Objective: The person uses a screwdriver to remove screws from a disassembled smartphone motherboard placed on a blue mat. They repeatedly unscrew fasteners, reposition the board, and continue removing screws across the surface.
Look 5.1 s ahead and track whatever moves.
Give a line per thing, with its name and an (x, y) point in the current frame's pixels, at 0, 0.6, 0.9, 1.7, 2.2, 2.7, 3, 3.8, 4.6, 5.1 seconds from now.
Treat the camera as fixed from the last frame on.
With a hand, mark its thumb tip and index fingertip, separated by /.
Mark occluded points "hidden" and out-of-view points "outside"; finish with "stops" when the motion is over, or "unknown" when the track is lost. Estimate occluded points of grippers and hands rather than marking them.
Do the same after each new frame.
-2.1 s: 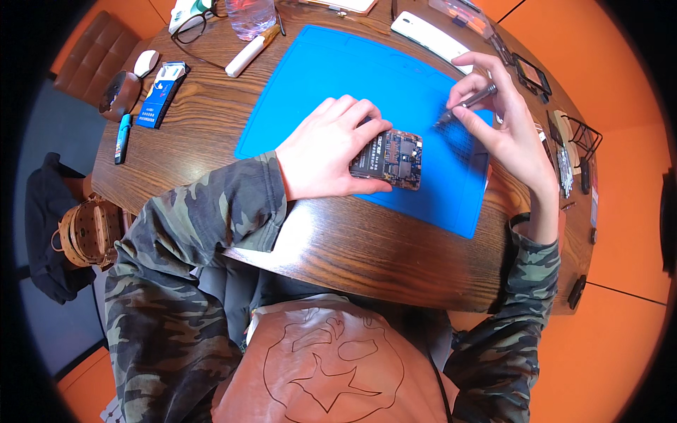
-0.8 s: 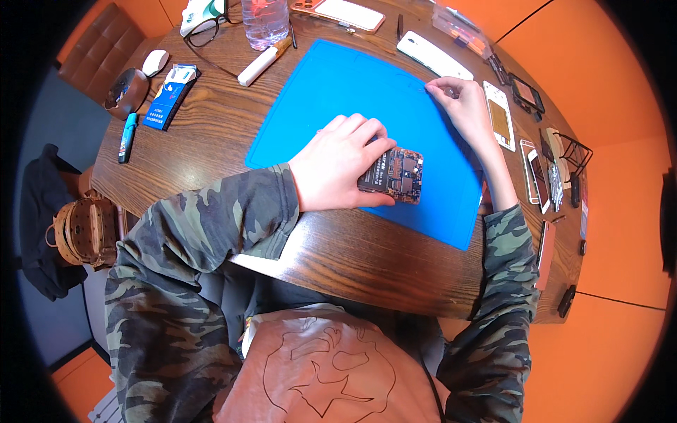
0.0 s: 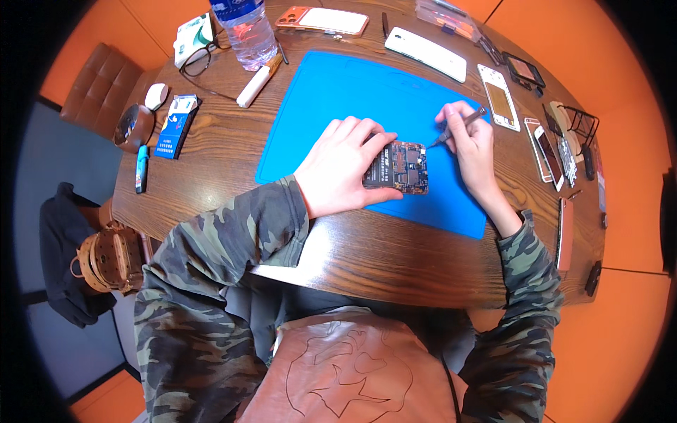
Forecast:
gray metal precision screwdriver: (458, 127) (455, 140) (454, 140) (445, 136) (448, 137) (433, 121) (434, 119) (429, 122) stops
right hand: (445, 107)/(438, 122) (436, 132)/(437, 158) (435, 132)/(438, 157) (425, 130)/(420, 139) (425, 133)/(419, 142) (411, 129)/(412, 133) (414, 133)/(424, 119) (417, 122)/(430, 116) (411, 123)/(404, 90) (413, 120)/(403, 87)

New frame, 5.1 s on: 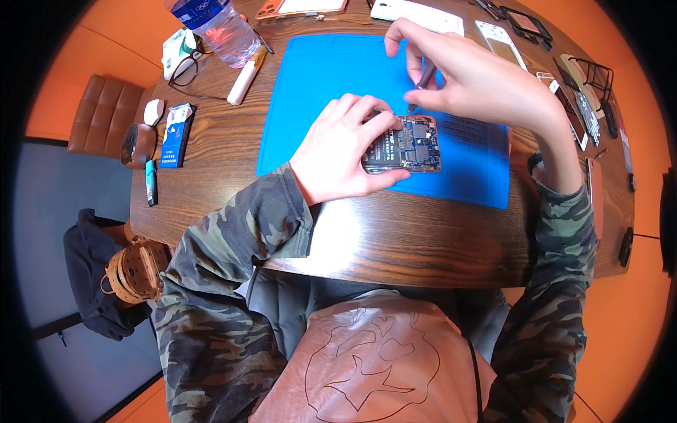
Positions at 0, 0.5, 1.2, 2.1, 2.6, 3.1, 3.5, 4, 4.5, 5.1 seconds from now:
gray metal precision screwdriver: (423, 81) (423, 84) (428, 85) (429, 84) (427, 83) (377, 48) (395, 86) (389, 83) (426, 43) (432, 41)
left hand: (398, 174)/(395, 123) (399, 173)/(399, 123) (396, 175)/(397, 121) (392, 132)/(383, 115) (391, 130)/(383, 122) (385, 119)/(380, 113) (372, 112)/(367, 106) (367, 105)/(366, 91) (353, 105)/(367, 87) (359, 108)/(370, 98)
right hand: (408, 85)/(389, 52) (425, 94)/(410, 65) (432, 105)/(414, 73) (428, 98)/(401, 72) (424, 100)/(399, 74) (382, 51)/(363, 36) (374, 95)/(388, 84) (375, 93)/(378, 84) (413, 46)/(419, 43) (419, 47)/(424, 48)

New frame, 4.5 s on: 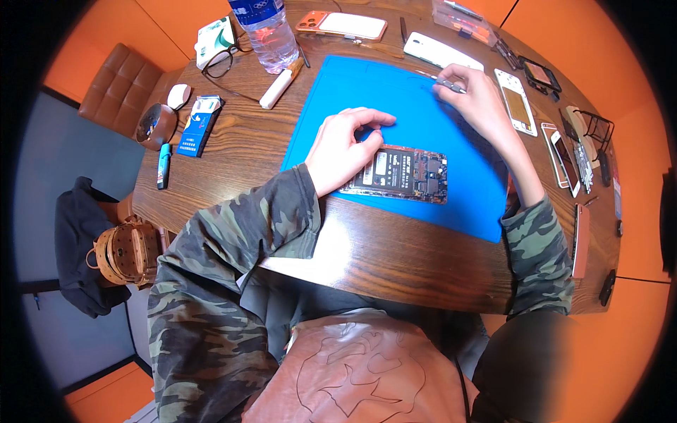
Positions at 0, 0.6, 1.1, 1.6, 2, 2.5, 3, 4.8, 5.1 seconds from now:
gray metal precision screwdriver: (449, 85) (453, 83) (461, 87) (476, 128) (453, 122) (449, 124) (450, 126) (457, 135) (457, 136)
left hand: (376, 131)/(391, 118) (381, 136)/(391, 128) (389, 143)/(397, 130) (400, 160)/(413, 135) (397, 158)/(407, 135) (396, 155)/(408, 133) (395, 156)/(408, 133) (404, 142)/(410, 136) (403, 144)/(409, 134)
right hand: (437, 86)/(442, 83) (441, 87)/(444, 88) (449, 76)/(448, 69) (466, 114)/(457, 104) (439, 125)/(432, 128) (432, 129)/(427, 131) (434, 130)/(431, 132) (447, 143)/(448, 138) (449, 145)/(449, 139)

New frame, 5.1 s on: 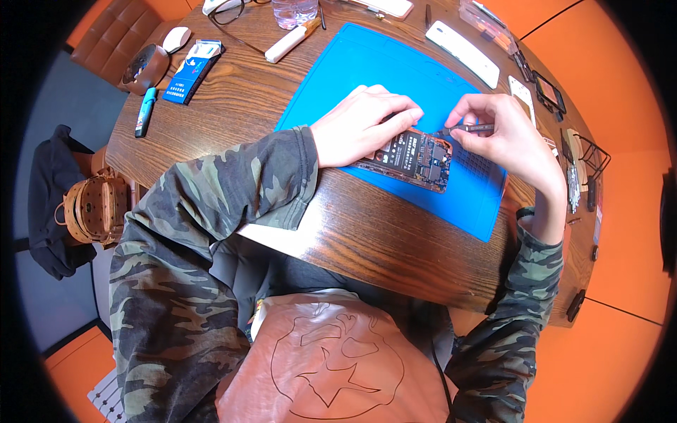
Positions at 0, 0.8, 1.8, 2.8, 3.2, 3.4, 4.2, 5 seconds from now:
opened smartphone with exposed battery and motherboard: (400, 154) (399, 155) (399, 154) (400, 152) (400, 152) (400, 152) (393, 149) (379, 146)
gray metal precision screwdriver: (469, 129) (470, 130) (463, 119) (454, 120) (451, 121) (459, 119) (450, 117) (433, 112)
left hand: (412, 125)/(417, 117) (411, 124)/(417, 116) (413, 122)/(418, 115) (416, 117)/(420, 118) (414, 118)/(418, 118) (413, 120)/(420, 116) (393, 125)/(410, 120) (395, 135)/(398, 122)
right hand: (459, 136)/(458, 130) (459, 136)/(459, 129) (442, 122)/(452, 121) (439, 114)/(445, 85) (438, 117)/(445, 95) (436, 118)/(438, 94) (435, 123)/(431, 80) (428, 120)/(423, 85)

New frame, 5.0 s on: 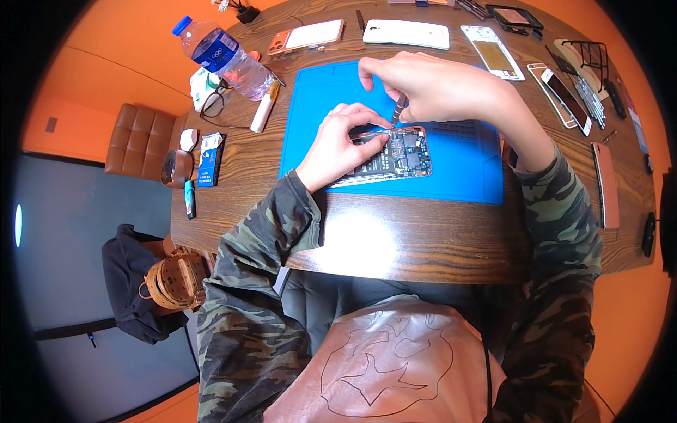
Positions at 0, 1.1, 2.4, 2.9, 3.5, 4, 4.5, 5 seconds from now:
opened smartphone with exposed battery and motherboard: (376, 158) (383, 155) (390, 155) (391, 161) stops
gray metal precision screwdriver: (400, 106) (443, 90) (471, 105) (479, 122) (476, 122) (471, 123) (477, 120) (480, 123)
left hand: (385, 141)/(385, 128) (377, 64)/(372, 64) (402, 185)/(397, 120) (397, 189)/(398, 129) (409, 208)/(425, 158) (404, 195)/(416, 145) (409, 216)/(433, 161) (371, 148)/(384, 130)
right hand: (400, 116)/(378, 87) (445, 89)/(438, 86) (455, 105)/(475, 61) (461, 125)/(487, 72) (457, 128)/(476, 78) (451, 131)/(467, 82) (458, 127)/(480, 82) (457, 126)/(484, 78)

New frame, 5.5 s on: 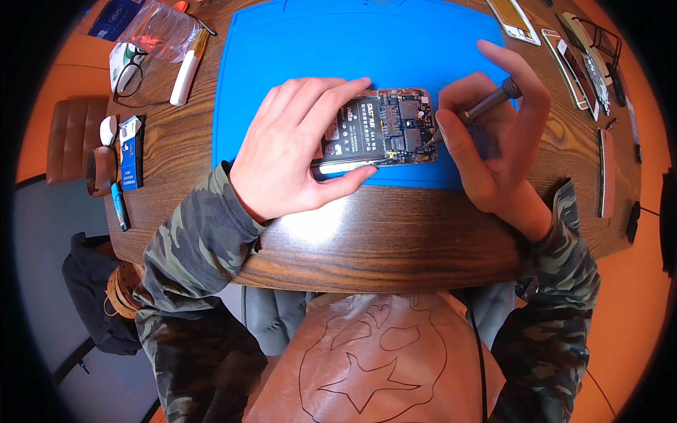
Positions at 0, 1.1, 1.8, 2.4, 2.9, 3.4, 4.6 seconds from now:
gray metal precision screwdriver: (476, 110) (486, 123) (479, 135) (481, 140) stops
right hand: (447, 111)/(485, 40) (455, 126)/(488, 68) (461, 126)/(483, 95) (462, 143)/(497, 121) (465, 140)/(495, 114) (466, 144)/(496, 122) (473, 138)/(491, 121)

